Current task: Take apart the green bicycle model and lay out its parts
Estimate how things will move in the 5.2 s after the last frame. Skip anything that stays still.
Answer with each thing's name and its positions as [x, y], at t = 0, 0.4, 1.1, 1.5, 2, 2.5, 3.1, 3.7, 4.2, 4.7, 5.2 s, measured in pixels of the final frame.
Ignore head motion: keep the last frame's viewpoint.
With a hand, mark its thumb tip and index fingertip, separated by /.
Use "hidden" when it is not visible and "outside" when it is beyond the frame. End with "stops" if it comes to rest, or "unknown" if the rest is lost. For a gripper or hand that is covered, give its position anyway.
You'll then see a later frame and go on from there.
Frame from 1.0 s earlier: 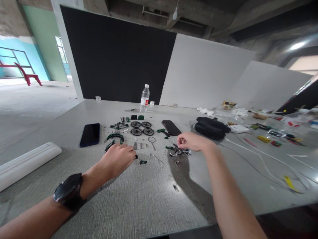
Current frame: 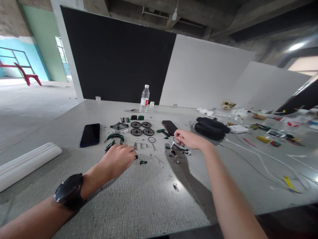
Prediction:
thin black ring: [176, 141] [162, 140] [136, 138] stops
right hand: [178, 138]/[177, 140] [174, 136]/[173, 138] [136, 132]/[134, 134] [135, 133]/[133, 135] [147, 126]/[144, 126] [155, 136]/[151, 136] [156, 140]/[154, 140] [148, 146]/[148, 148] [156, 132]/[155, 136] [153, 135]/[153, 139] [144, 167]/[144, 163]

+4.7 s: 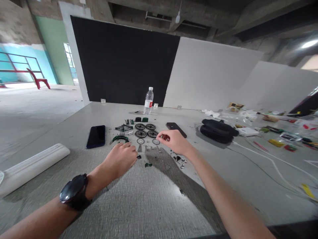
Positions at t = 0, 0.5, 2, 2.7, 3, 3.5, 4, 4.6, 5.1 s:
small dark green bicycle part: hidden hidden hidden hidden hidden hidden [173, 137] [176, 139] [164, 137]
right hand: [158, 138]/[158, 142] [149, 170]/[150, 166] [178, 143]/[176, 143] [179, 144]/[178, 143] [188, 144]/[187, 144] [188, 149]/[187, 149] [177, 138]/[173, 135] [176, 141]/[176, 140] [163, 137]/[163, 138]

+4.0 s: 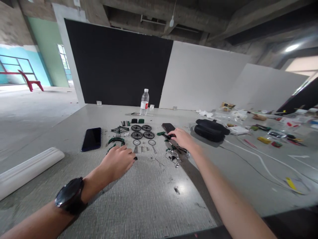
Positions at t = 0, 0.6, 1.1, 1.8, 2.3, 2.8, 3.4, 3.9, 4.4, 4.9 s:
small dark green bicycle part: [169, 137] [171, 140] [159, 138] [139, 156] stops
right hand: [172, 138]/[168, 136] [171, 141]/[172, 140] [158, 138]/[159, 139] [140, 159]/[139, 158] [139, 157]/[138, 157] stops

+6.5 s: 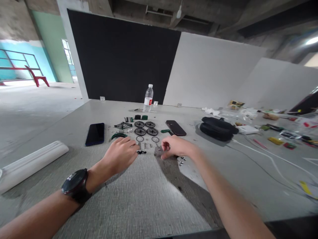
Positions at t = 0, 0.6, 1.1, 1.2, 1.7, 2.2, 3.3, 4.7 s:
small green crank piece: hidden [172, 139] [172, 139] [172, 139] [157, 141] [155, 146] [157, 155] [155, 154]
left hand: [136, 150]/[136, 151] [136, 150]/[137, 152] [137, 151]/[137, 151] [137, 150]/[138, 151] [136, 146]/[136, 146] [136, 148]/[136, 148] [136, 149]/[137, 148] [156, 175]/[155, 162]
right hand: [162, 161]/[166, 152] [178, 137]/[180, 138] [174, 140]/[175, 141] [174, 139]/[176, 141] [157, 142]/[158, 142] [156, 145]/[154, 147] [158, 156]/[154, 155] [159, 157]/[158, 154]

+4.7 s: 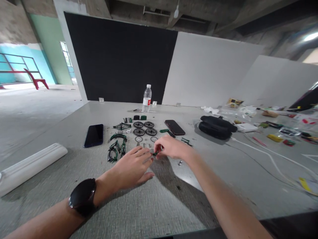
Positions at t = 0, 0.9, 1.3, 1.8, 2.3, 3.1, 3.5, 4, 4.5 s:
small green crank piece: hidden hidden [175, 141] [169, 134] [165, 135] [164, 150] [166, 152] [164, 154] [161, 152]
left hand: [155, 175]/[154, 162] [155, 181]/[157, 174] stops
right hand: [158, 157]/[157, 154] [174, 136]/[173, 137] [176, 142]/[175, 142] [170, 134]/[172, 135] [165, 137]/[163, 135] [166, 150]/[165, 152] [168, 152]/[166, 153] [166, 155]/[163, 153] [162, 155]/[160, 151]

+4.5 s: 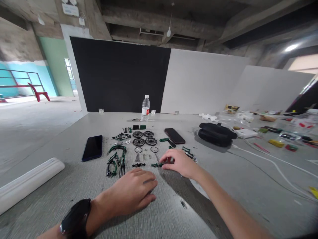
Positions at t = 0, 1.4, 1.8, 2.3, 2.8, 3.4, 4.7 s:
tiny dark green fitting: hidden [171, 158] [171, 158] [171, 158] [171, 158] [171, 157] [145, 173]
left hand: [156, 197]/[159, 189] [155, 196]/[158, 189] [155, 195]/[158, 188] [155, 196]/[159, 189] [155, 195]/[158, 189] [154, 195]/[159, 190] [135, 162]/[138, 159]
right hand: [163, 167]/[161, 163] [182, 149]/[178, 149] [178, 149]/[173, 151] [172, 148]/[170, 149] [170, 145]/[168, 148] [173, 152]/[173, 155] [145, 177]/[144, 173]

